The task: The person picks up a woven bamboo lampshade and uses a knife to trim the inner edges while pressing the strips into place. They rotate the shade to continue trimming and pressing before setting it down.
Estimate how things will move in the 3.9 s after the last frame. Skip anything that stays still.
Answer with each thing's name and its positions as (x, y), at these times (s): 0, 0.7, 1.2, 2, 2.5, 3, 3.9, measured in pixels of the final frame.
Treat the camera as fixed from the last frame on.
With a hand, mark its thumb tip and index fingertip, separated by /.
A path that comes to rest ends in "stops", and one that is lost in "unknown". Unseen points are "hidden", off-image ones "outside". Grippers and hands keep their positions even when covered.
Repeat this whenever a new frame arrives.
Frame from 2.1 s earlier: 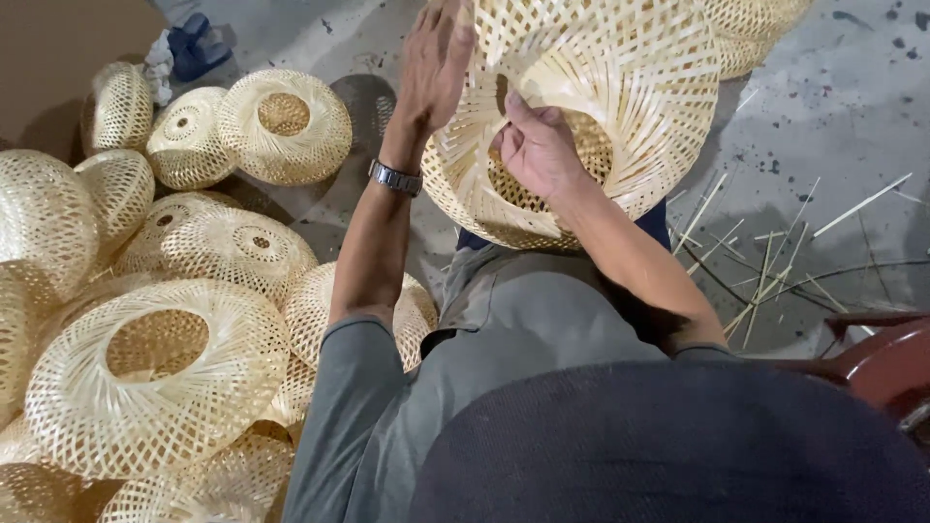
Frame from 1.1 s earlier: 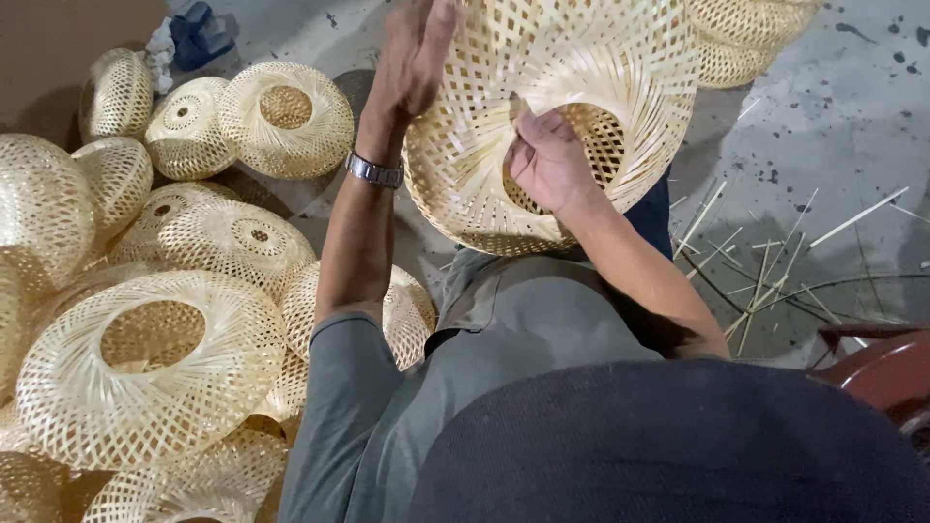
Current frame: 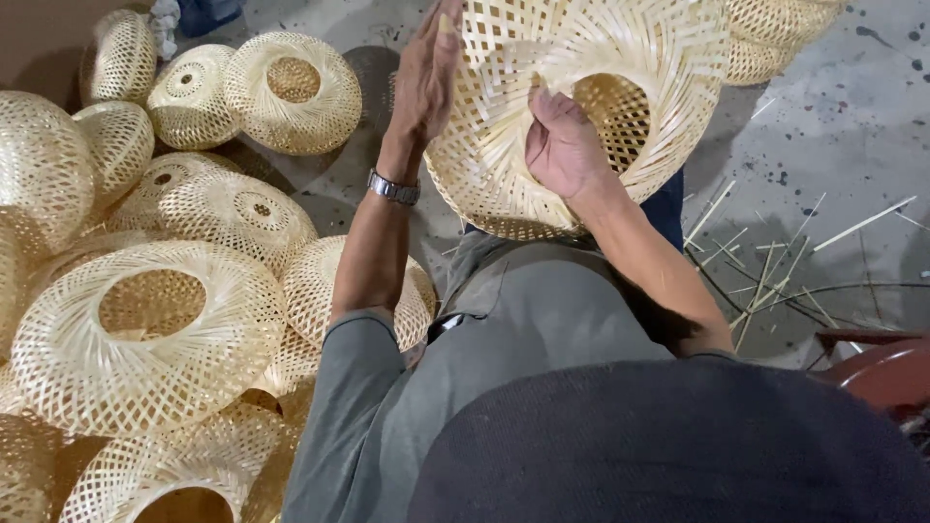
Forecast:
woven bamboo lampshade: (574, 99) (571, 108) (576, 98) (573, 95) (552, 87) (560, 104) (600, 102)
left hand: (444, 42)/outside (444, 20)/outside (455, 62)/(451, 11) (480, 0)/outside outside outside (515, 39)/(523, 59)
right hand: (543, 97)/(547, 104) (509, 129)/(516, 149) (544, 104)/(563, 127) (604, 61)/(574, 59) (597, 37)/(583, 42) (625, 65)/(602, 59) (695, 51)/(654, 34)

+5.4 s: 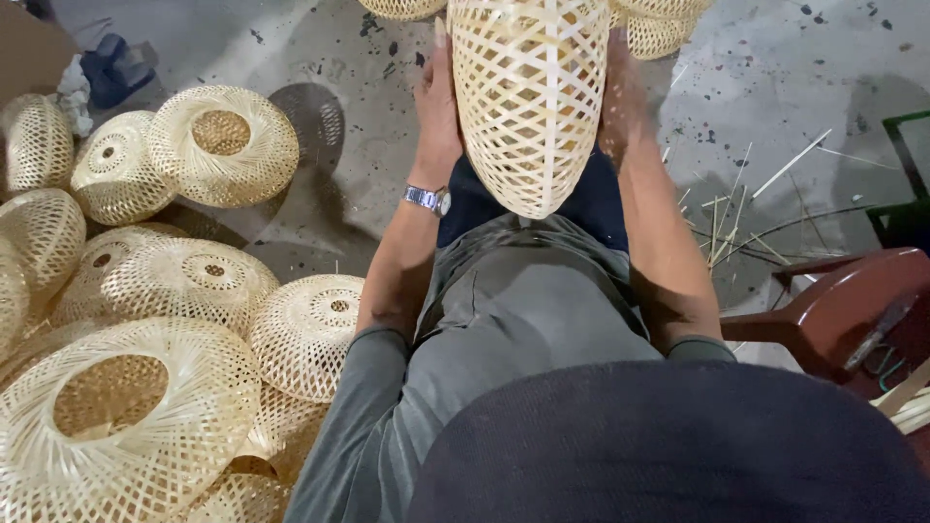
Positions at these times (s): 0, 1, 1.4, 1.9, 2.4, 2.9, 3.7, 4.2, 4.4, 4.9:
woven bamboo lampshade: (529, 90) (542, 81) (537, 73) (553, 71) (551, 65) (546, 63) (520, 56) (481, 41) (463, 36) (449, 33)
knife with wooden handle: (879, 334) (879, 334) (879, 334) (879, 334) (879, 334) (909, 338) outside (699, 157) (686, 142) (688, 140)
left hand: (442, 54)/(470, 43) (449, 44)/(475, 23) (460, 43)/(453, 4) (476, 43)/outside (475, 29)/outside (470, 29)/outside (438, 40)/(433, 3) (429, 65)/(384, 22) (426, 71)/(367, 28) (431, 81)/(350, 36)
right hand: (621, 34)/(590, 23) (636, 51)/(590, 41) (697, 156)/(729, 134) (802, 301)/(844, 308) (816, 318)/(853, 326) (865, 342)/(889, 351) (811, 187)/(826, 159) (639, 127)/(664, 69) (609, 124)/(649, 40) (599, 110)/(616, 15)

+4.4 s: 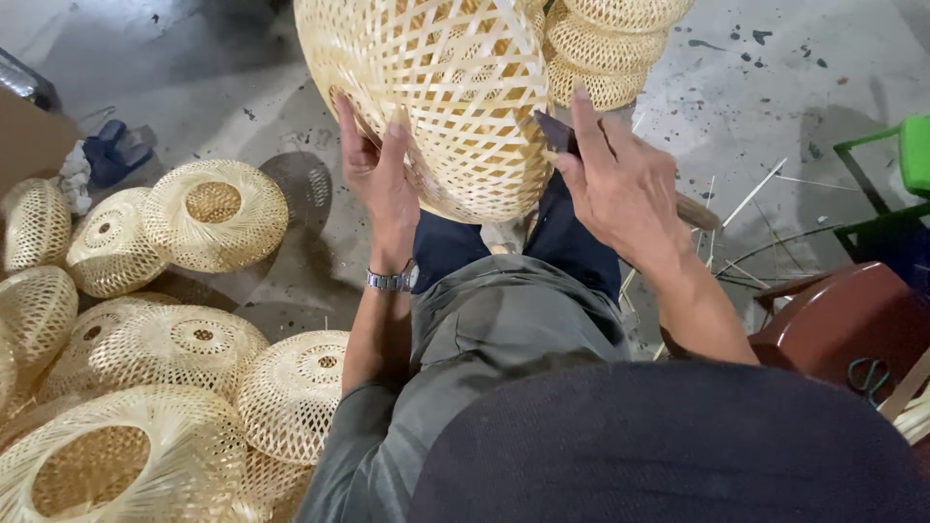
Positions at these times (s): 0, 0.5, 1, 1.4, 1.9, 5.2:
woven bamboo lampshade: (429, 94) (412, 92) (438, 118) (448, 119) (468, 126) (457, 154)
knife with wooden handle: (622, 171) (623, 169) (641, 161) (599, 177) (633, 146) hidden
left hand: (396, 125)/(343, 92) (401, 133)/(327, 99) (396, 128)/(356, 100) (399, 134)/(365, 106) (378, 108)/(375, 75) (338, 125)/(303, 97)
right hand: (558, 161)/(580, 89) (549, 149)/(550, 70) (589, 138)/(545, 104) (559, 145)/(564, 129) (595, 104)/(583, 93) unknown

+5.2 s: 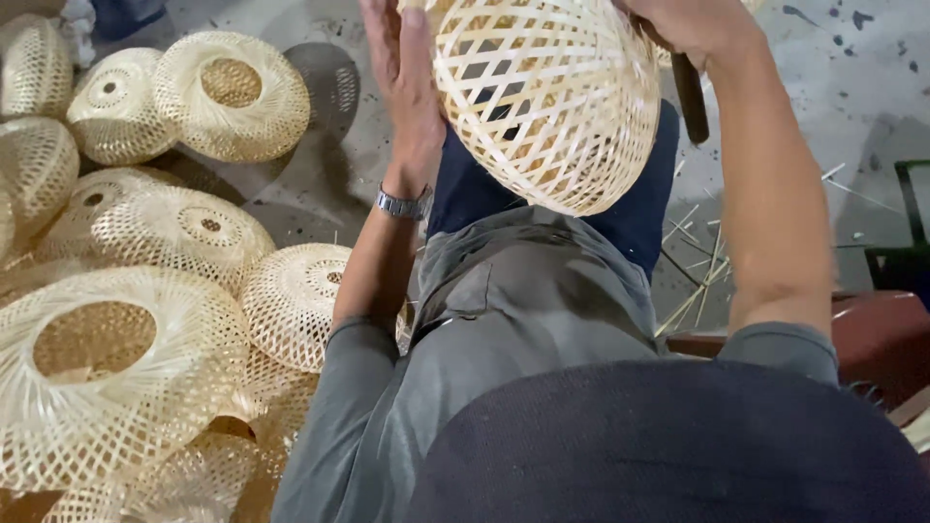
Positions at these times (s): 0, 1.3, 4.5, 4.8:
woven bamboo lampshade: (541, 90) (596, 65) (549, 99) (544, 101)
knife with wooden handle: hidden (700, 82) (653, 91) (690, 86)
left hand: (414, 26)/outside (516, 139)/(502, 112) unknown

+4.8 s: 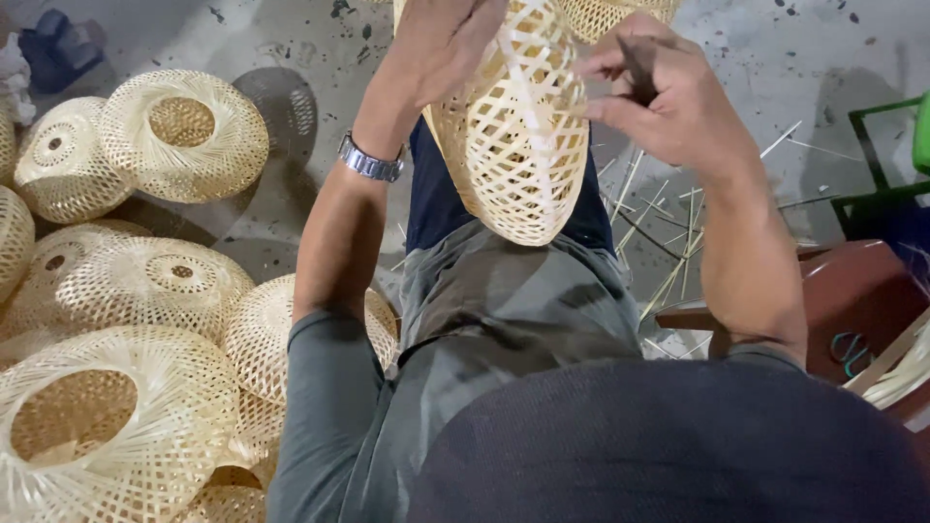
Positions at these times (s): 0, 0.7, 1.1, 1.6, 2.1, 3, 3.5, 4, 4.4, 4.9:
woven bamboo lampshade: (504, 113) (503, 117) (501, 119) (500, 114) (506, 113) (491, 113) (496, 91) (529, 61) (534, 54) (546, 54)
knife with wooden handle: (647, 84) (622, 99) (643, 84) (641, 75) (618, 140) (589, 116) (595, 124) (611, 103) (611, 109) (618, 102)
left hand: (495, 9)/(495, 2) (484, 16)/(479, 5) (482, 16)/(483, 2) (476, 21)/outside (477, 19)/outside (387, 35)/outside (401, 58)/(422, 31) (449, 70)/(440, 4) (461, 85)/(441, 4) (502, 147)/(438, 5)
right hand: (582, 120)/(585, 73) (559, 99)/(554, 87) (571, 105)/(534, 85) (585, 93)/(578, 65) (582, 81)/(581, 81) (570, 73)/(552, 93) (592, 65)/(557, 78) (613, 56)/(593, 37) (613, 62)/(601, 31) (623, 46)/(609, 45)

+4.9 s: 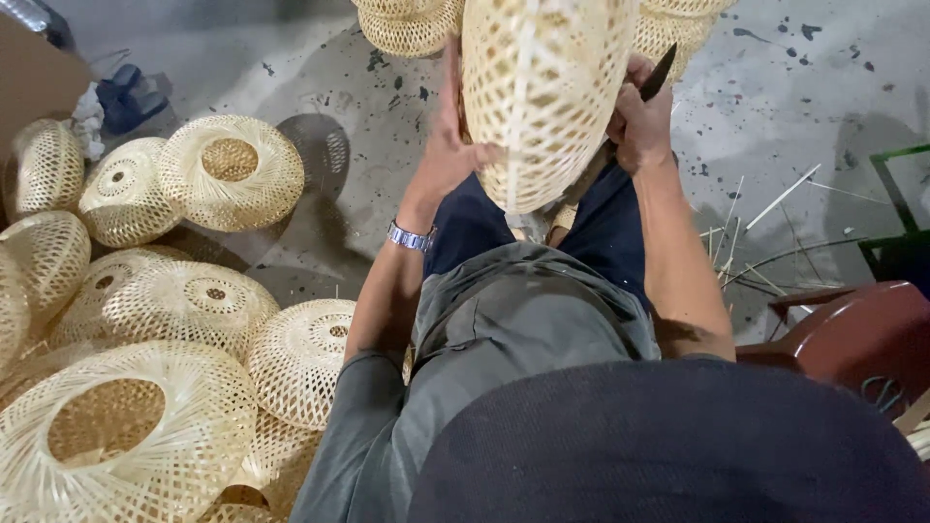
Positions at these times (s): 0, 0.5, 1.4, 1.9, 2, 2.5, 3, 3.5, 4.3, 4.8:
woven bamboo lampshade: (548, 84) (554, 84) (543, 108) (526, 107) (523, 107) (514, 97) (497, 109) (499, 111) (517, 113) (531, 102)
knife with wooden handle: (620, 128) (628, 127) (617, 158) (598, 206) (603, 198) (617, 173) (582, 133) (590, 132) (586, 132) (595, 139)
left hand: (506, 169)/(447, 44) (526, 195)/(469, 54) (521, 160)/(463, 60) (485, 191)/(448, 79) (480, 195)/(443, 80) (459, 194)/(430, 80) (415, 169)/(428, 125) (406, 148)/(400, 88) (471, 169)/(420, 92) (487, 192)/(435, 98)
right hand: (622, 76)/(610, 76) (643, 72)/(610, 67) (626, 108)/(592, 95) (619, 155)/(599, 152) (623, 151)/(597, 153) (592, 152)/(575, 160) (567, 101)/(549, 105) (570, 118)/(579, 74) (579, 123)/(581, 84) (598, 134)/(590, 88)

